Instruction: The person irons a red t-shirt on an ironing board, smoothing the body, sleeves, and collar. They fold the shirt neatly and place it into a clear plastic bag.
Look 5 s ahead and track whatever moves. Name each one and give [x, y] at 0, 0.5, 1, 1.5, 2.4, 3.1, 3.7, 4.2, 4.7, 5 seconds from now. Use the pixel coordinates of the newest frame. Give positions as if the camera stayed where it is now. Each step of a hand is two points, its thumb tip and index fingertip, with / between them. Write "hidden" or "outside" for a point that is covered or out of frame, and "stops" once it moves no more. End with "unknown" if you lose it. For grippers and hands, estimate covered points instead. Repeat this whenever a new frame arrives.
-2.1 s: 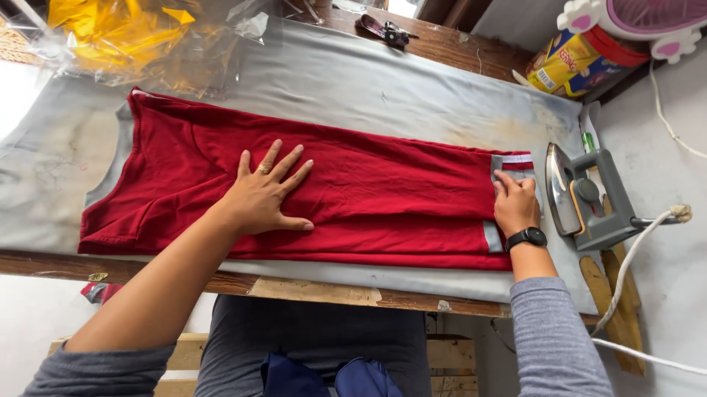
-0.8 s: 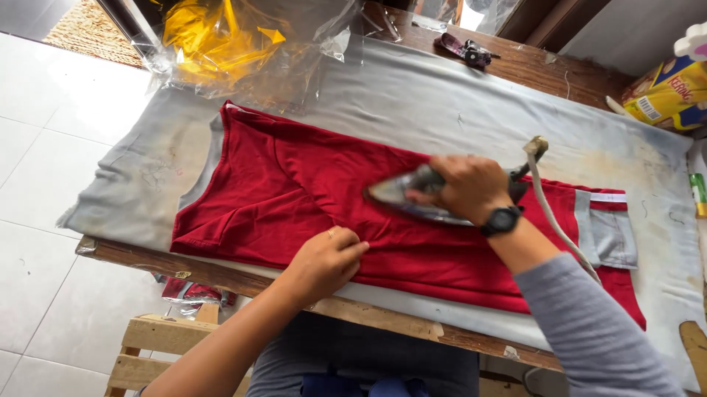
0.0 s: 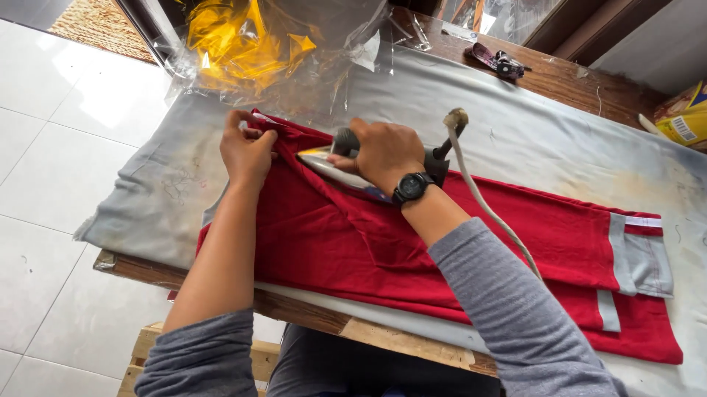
red t-shirt with gray trim: [436, 237] [428, 239] [456, 248] stops
gray clothes iron: [370, 170] [442, 199] [431, 250] [447, 242] [590, 235] [569, 264] [453, 260] [450, 262] [505, 201] [518, 257]
left hand: [270, 135]/[261, 124] [300, 148]/[277, 122] [316, 176]/[290, 140] [364, 187]/[355, 161] [430, 250]/[426, 197] [352, 240]/[371, 232] [338, 220]/[339, 228] [349, 221]/[350, 228] [379, 262]/[382, 263] [373, 261]/[377, 263]
right hand: [332, 159]/[362, 136] [405, 191]/[438, 172] [400, 257]/[422, 226] [408, 242]/[437, 213] [543, 214]/[581, 204] [514, 257]/[550, 231] [408, 271]/[430, 236] [403, 272]/[424, 239] [458, 177]/[495, 165] [478, 260]/[502, 228]

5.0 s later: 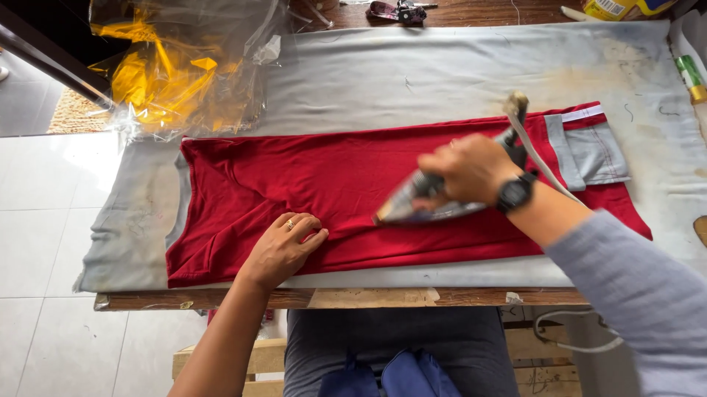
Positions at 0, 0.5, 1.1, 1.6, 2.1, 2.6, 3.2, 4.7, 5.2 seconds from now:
gray clothes iron: [447, 187] [610, 148] hidden hidden hidden hidden hidden outside outside
left hand: [317, 234]/[324, 235] [334, 245]/[351, 229] [336, 259]/[344, 242] [209, 279]/[208, 262] [255, 163]/[232, 143] [259, 163]/[220, 143] [174, 167]/[143, 147] [291, 202]/[284, 189] [300, 208]/[292, 199]
right hand: [420, 204]/[431, 166] [591, 111]/[647, 112] [537, 164]/[556, 127] [512, 198]/[537, 158] [465, 209]/[487, 167] [469, 209]/[490, 166] [471, 208]/[493, 164] [437, 232]/[438, 207] [449, 221]/[457, 198]

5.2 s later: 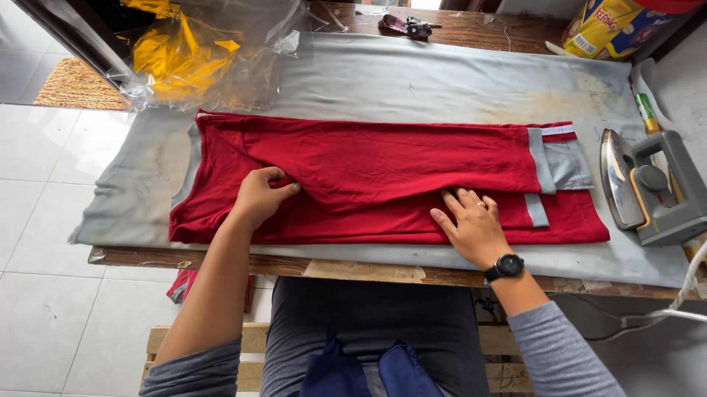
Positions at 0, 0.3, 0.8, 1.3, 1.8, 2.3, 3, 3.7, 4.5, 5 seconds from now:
red t-shirt with gray trim: [387, 182] [387, 184] [389, 191] [392, 192] [388, 205] [400, 186] [397, 188] [393, 186] [396, 184] [399, 181]
left hand: [299, 187]/[292, 179] [319, 212]/[317, 198] [306, 280]/[328, 274] [333, 273]/[352, 264] [309, 296]/[330, 298] [306, 183]/[307, 159] [294, 165]/[290, 132] [210, 210]/[226, 205] [185, 230]/[179, 214] [188, 219]/[177, 194]
right hand: [434, 213]/[442, 194] [445, 184]/[447, 172] [422, 209]/[398, 193] [426, 220]/[412, 213] [521, 229]/[494, 220] [565, 199]/[578, 182] [571, 180]/[587, 164] unknown

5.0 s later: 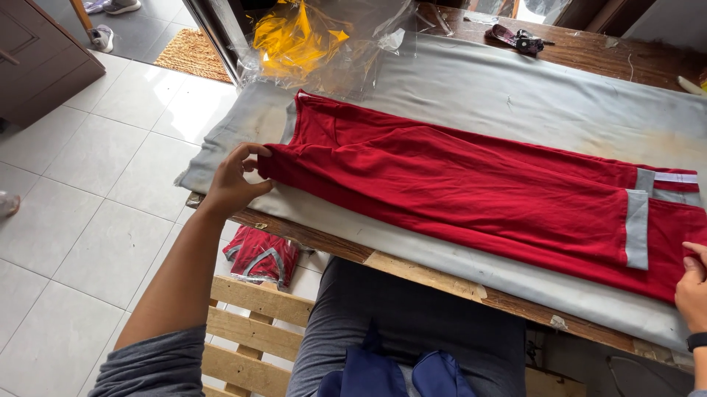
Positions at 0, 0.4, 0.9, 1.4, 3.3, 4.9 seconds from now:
left hand: [273, 181]/[270, 156] [241, 196]/[266, 180] [366, 138]/[361, 132] [391, 134]/[394, 119] [269, 185]/[277, 179] [356, 203]/[346, 181]
right hand: [694, 258]/[684, 244] [693, 263]/[681, 249] [686, 265]/[687, 243] [701, 247]/[702, 221] unknown

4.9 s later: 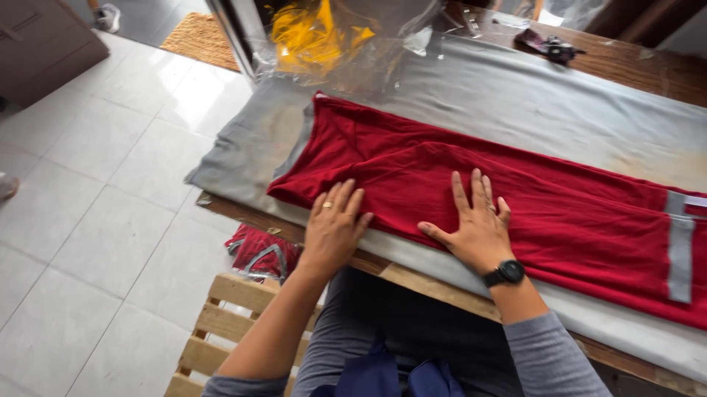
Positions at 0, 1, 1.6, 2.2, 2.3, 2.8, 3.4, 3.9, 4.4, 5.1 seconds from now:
red t-shirt with gray trim: [492, 210] [492, 210] [492, 210] [492, 210] [492, 210] [487, 203] [443, 189] [436, 185] stops
gray clothes iron: hidden outside [532, 176] outside outside outside outside outside outside [576, 204]
left hand: [369, 214]/[360, 191] [454, 206]/[443, 158] [391, 171]/[393, 143] [389, 171]/[389, 143] [391, 172]/[389, 143] stops
right hand: [420, 227]/[454, 175] outside [486, 156]/[526, 158] outside outside [674, 240]/outside [531, 201]/[545, 190] [554, 181]/[577, 162] outside [527, 178]/[570, 182]

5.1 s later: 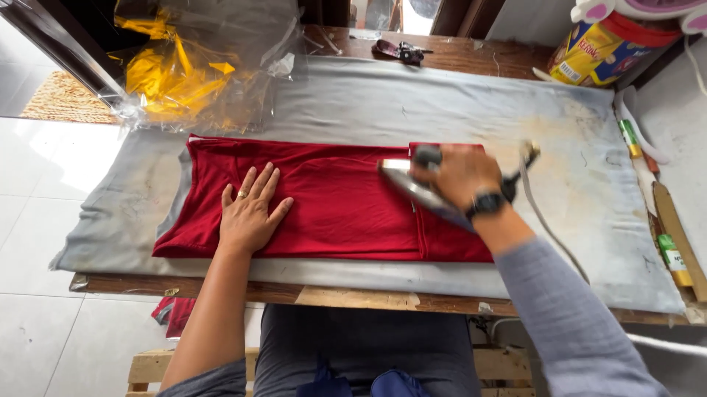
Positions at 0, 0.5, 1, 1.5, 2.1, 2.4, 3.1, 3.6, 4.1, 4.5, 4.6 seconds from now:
red t-shirt with gray trim: [331, 202] [331, 202] [336, 206] [461, 212] [398, 214] [383, 212] stops
gray clothes iron: [444, 187] [555, 214] [579, 210] [579, 210] [579, 210] [579, 210] [579, 210] [575, 201] [390, 165] [424, 164] [449, 166]
left hand: [290, 199]/[277, 170] [292, 201]/[278, 172] [292, 201]/[279, 172] [342, 227]/[334, 189] [314, 183]/[340, 192] [367, 213]/[357, 168] [317, 212]/[303, 176] [302, 269]/[308, 256] [294, 266]/[302, 261] stops
right hand: [407, 173]/[445, 167] [536, 183]/[585, 193] [464, 211]/[478, 174] [594, 204]/[595, 145] [323, 249]/[318, 213] [418, 225]/[425, 196] [412, 183]/[434, 153] [562, 167]/[612, 168] [359, 160]/[387, 143] [394, 147]/[432, 137] [417, 148]/[456, 141]

